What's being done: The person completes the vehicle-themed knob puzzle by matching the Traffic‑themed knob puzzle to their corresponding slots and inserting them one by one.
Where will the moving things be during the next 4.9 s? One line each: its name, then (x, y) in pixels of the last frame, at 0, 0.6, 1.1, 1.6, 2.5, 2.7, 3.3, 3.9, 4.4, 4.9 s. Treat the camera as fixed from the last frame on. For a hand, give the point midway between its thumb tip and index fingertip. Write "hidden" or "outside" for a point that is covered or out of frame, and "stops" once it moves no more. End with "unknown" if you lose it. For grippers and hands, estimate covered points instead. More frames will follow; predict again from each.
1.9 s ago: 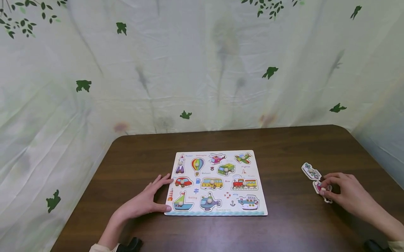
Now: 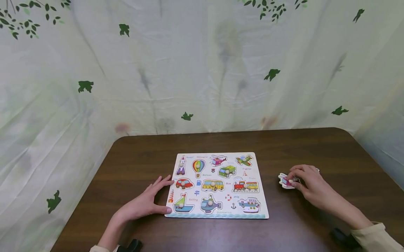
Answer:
pink helicopter puzzle piece: (288, 181) (271, 176) (260, 172) (256, 169) (241, 161) (237, 161) (231, 159) (222, 160) (219, 160) (218, 160)
right hand: (283, 184) (266, 176) (257, 172) (252, 169) (237, 163) (233, 162) (226, 159) (218, 160) (214, 161) (212, 161)

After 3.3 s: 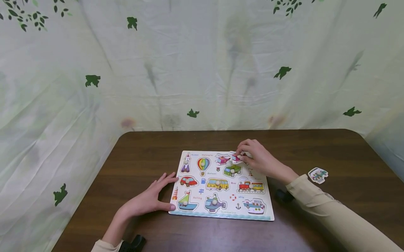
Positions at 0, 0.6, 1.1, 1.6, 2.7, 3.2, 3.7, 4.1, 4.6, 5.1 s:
pink helicopter puzzle piece: (237, 158) (228, 159) (224, 159) stops
right hand: (232, 159) (223, 159) (219, 159) (217, 159) (217, 160) (227, 157) (249, 163) (268, 167) (295, 175) (314, 177)

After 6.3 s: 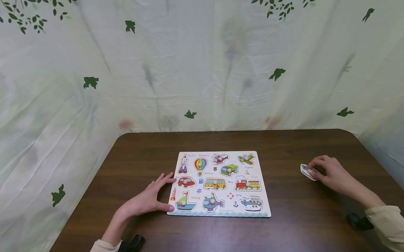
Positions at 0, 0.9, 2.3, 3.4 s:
blue and white ship puzzle piece: (309, 172) (285, 174) (257, 201) (251, 204)
right hand: (303, 172) (281, 175) (253, 199) (245, 205)

